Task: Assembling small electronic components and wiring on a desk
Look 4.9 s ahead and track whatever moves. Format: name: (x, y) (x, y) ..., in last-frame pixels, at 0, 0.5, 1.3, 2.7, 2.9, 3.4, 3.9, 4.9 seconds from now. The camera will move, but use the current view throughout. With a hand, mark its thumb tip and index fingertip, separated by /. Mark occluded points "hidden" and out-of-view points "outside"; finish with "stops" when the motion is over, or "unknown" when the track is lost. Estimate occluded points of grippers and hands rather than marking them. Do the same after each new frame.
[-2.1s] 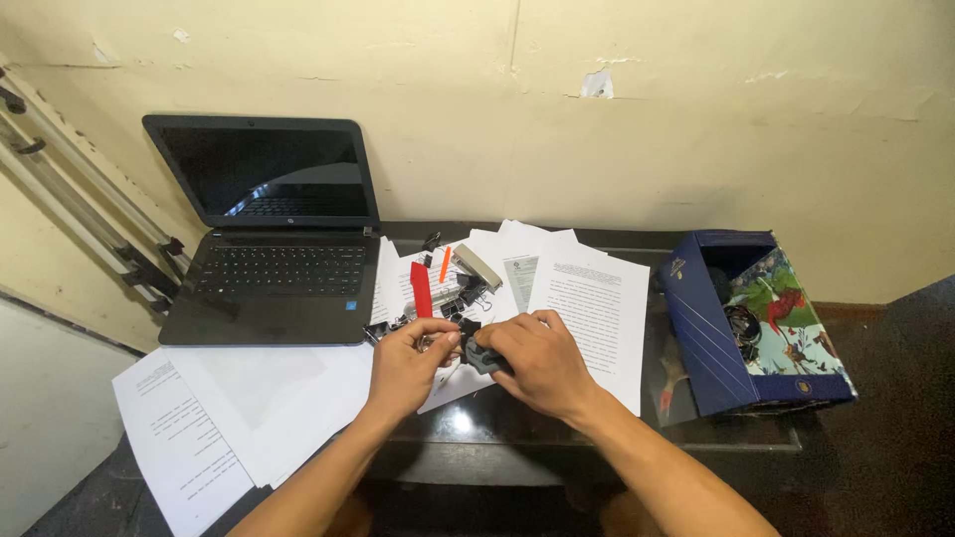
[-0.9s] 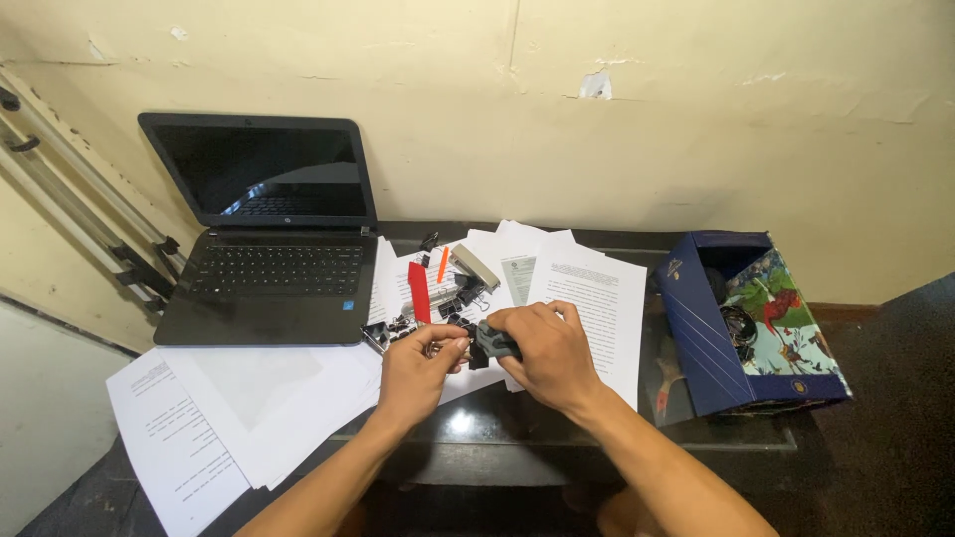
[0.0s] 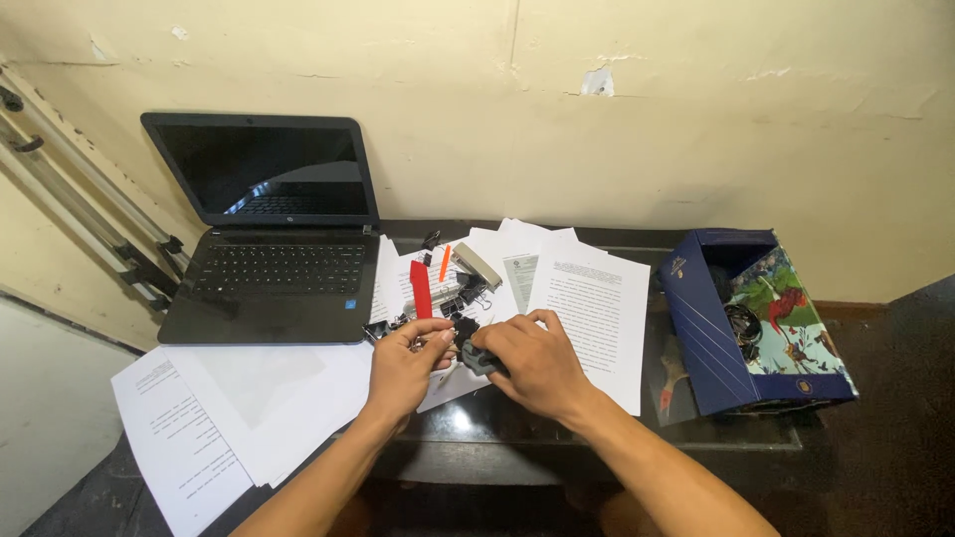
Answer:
folded gray cloth: (482, 359) (482, 360) (495, 343) (507, 364) (507, 363) (500, 357) stops
large black binder clip: (463, 334) (464, 335) (474, 353) (471, 350) (475, 355) (466, 346) stops
left hand: (449, 335)/(451, 324) (448, 334)/(451, 324) (462, 345)/(466, 334) (465, 349)/(458, 330) (469, 355)/(463, 335) (458, 347)/(453, 328) stops
right hand: (489, 364)/(479, 346) (490, 372)/(482, 350) (498, 346)/(490, 328) (491, 348)/(493, 317) (493, 349)/(495, 319) (486, 350)/(492, 315) (484, 358)/(489, 322) (489, 358)/(492, 323)

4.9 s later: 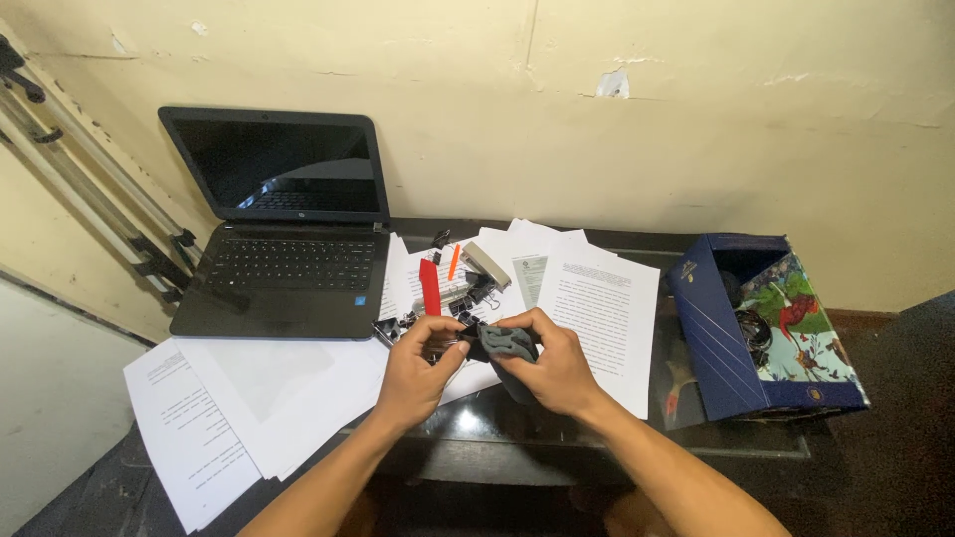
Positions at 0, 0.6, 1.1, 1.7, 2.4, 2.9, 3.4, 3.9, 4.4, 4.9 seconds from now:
large black binder clip: (473, 343) (483, 354) (485, 353) (463, 330) (493, 349) (493, 349) (486, 342) (480, 337) stops
left hand: (467, 344)/(464, 329) (476, 352)/(473, 334) (480, 354)/(478, 336) (452, 329)/(446, 306) (490, 378)/(487, 319) (493, 369)/(495, 334) (478, 348)/(485, 344) (470, 339)/(479, 336) (478, 347)/(477, 344) (479, 349)/(477, 352)
right hand: (498, 357)/(501, 322) (501, 354)/(503, 317) (506, 351)/(508, 315) (500, 356)/(501, 320) (506, 335)/(515, 310) (509, 336)/(516, 311) (505, 343)/(511, 314) (504, 339)/(515, 310) (499, 352)/(506, 317) (501, 358)/(504, 327)

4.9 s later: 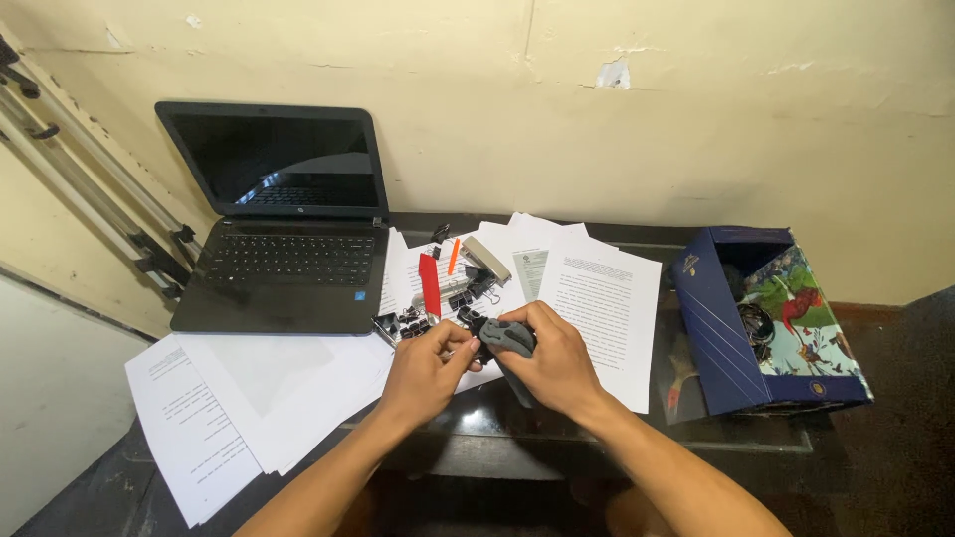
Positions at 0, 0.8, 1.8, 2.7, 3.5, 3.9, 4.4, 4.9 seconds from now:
left hand: (478, 344)/(476, 347) (472, 345)/(474, 348) (472, 334)/(472, 339) (467, 338)/(470, 334) (464, 337)/(467, 328) stops

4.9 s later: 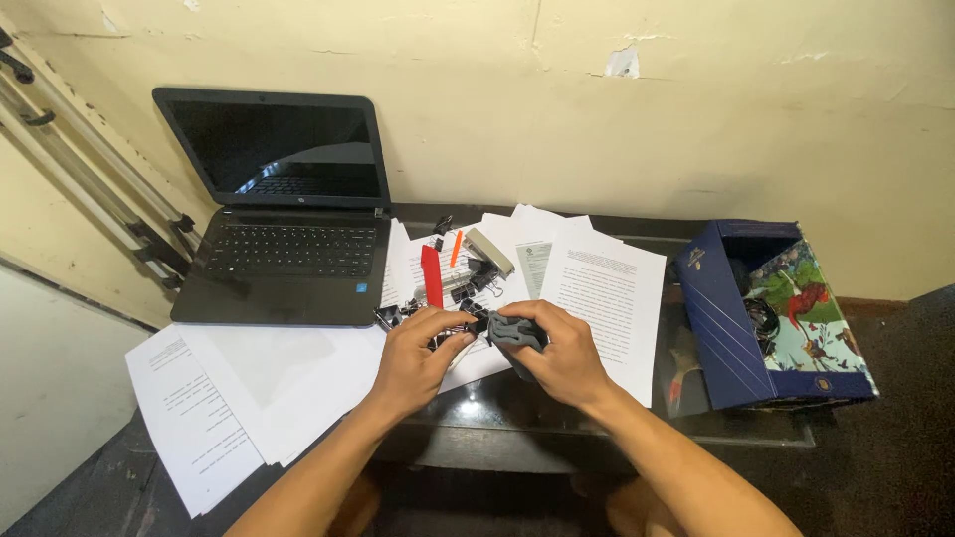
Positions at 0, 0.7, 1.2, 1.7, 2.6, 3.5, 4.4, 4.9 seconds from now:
folded gray cloth: (516, 337) (517, 338) (523, 333) (518, 337) (520, 337) (552, 326) (516, 333) (519, 334)
right hand: (502, 338)/(500, 313) (504, 343)/(501, 315) (513, 339)/(507, 308) (510, 345)/(504, 318) (504, 346)/(505, 316) (560, 291)/(542, 272) (511, 339)/(516, 304) (513, 339)/(521, 305)

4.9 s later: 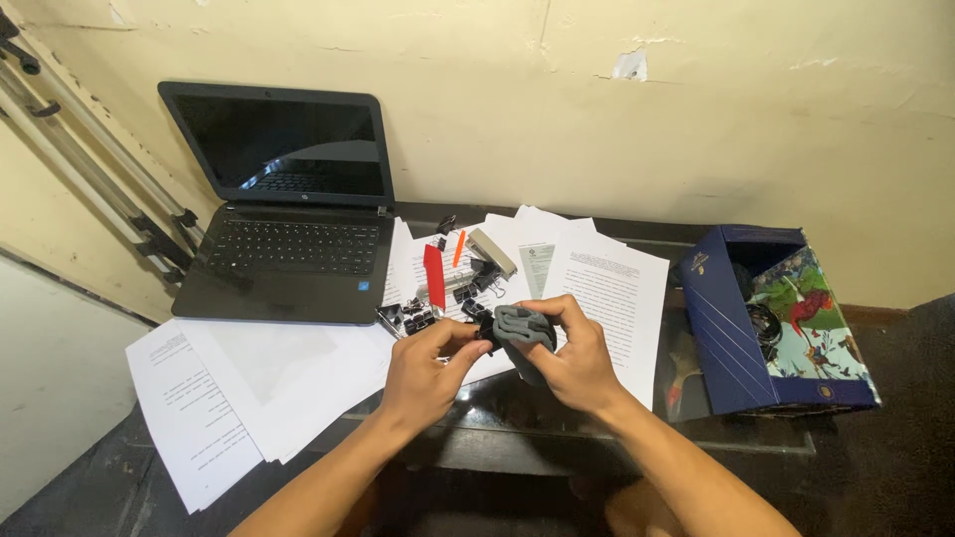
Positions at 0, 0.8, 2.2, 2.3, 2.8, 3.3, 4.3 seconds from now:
left hand: (485, 344)/(481, 337) (484, 342)/(476, 333) (475, 340)/(471, 328) (480, 344)/(477, 332) (467, 330)/(463, 318) (478, 338)/(472, 325) (481, 343)/(473, 332)
right hand: (517, 339)/(527, 306) (516, 340)/(523, 305) (507, 351)/(517, 323) (510, 348)/(520, 321) (532, 354)/(534, 320) (520, 353)/(521, 316) (515, 347)/(522, 313)

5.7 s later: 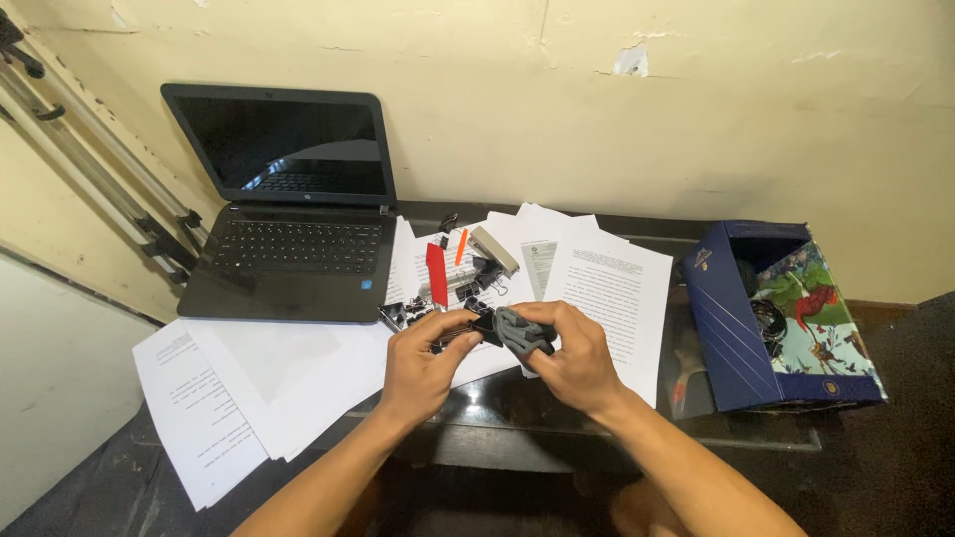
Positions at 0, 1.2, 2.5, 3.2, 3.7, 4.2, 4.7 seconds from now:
folded gray cloth: (524, 337) (525, 335) (527, 354) (562, 323) (577, 315) stops
large black binder clip: (486, 327) (468, 333) (497, 364) (482, 322) (500, 328) (508, 326) (505, 350)
left hand: (477, 332)/(478, 319) (475, 338)/(478, 320) (486, 360)/(493, 367) (469, 329)/(472, 318) (482, 331)/(489, 320) (477, 335)/(484, 322) (460, 332)/(471, 333)
right hand: (514, 339)/(522, 315) (532, 340)/(523, 313) (528, 363)/(513, 337) (564, 335)/(562, 309) (502, 332)/(497, 309) (516, 327)/(507, 301) (514, 348)/(496, 319)

